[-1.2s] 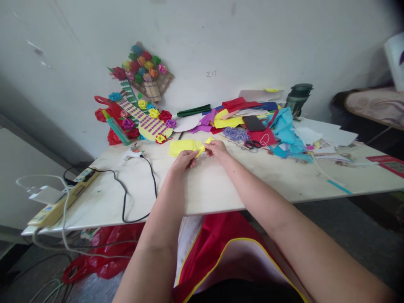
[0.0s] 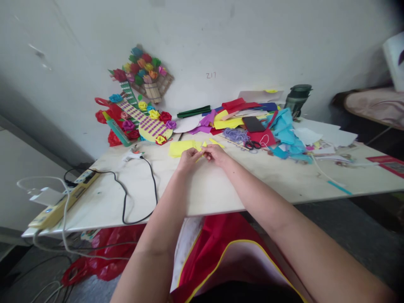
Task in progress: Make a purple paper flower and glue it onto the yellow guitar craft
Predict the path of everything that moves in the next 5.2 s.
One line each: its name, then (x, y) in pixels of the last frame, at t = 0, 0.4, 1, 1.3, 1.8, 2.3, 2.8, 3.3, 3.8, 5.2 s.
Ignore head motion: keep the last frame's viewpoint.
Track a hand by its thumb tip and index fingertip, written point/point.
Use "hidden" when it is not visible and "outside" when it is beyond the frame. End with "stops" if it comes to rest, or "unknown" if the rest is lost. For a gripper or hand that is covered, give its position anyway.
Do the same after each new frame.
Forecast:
right hand: (201, 148)/(205, 152) (203, 147)/(209, 150) (205, 147)/(206, 147) (206, 145)/(206, 145) (206, 140)/(206, 144) (206, 137)/(203, 143) (204, 144)/(203, 142) (203, 146)/(202, 145) (203, 149)/(196, 148) (207, 143)/(209, 145)

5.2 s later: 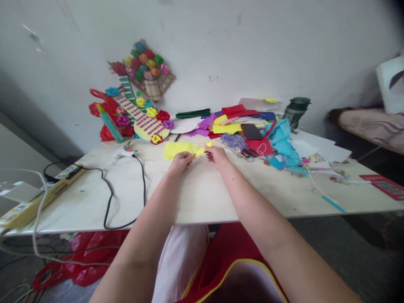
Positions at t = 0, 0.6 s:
small yellow crepe paper strip: (200, 152) (192, 156)
left hand: (197, 155)/(191, 161) (184, 147)/(182, 154)
right hand: (204, 147)/(205, 149) (195, 160)/(198, 161)

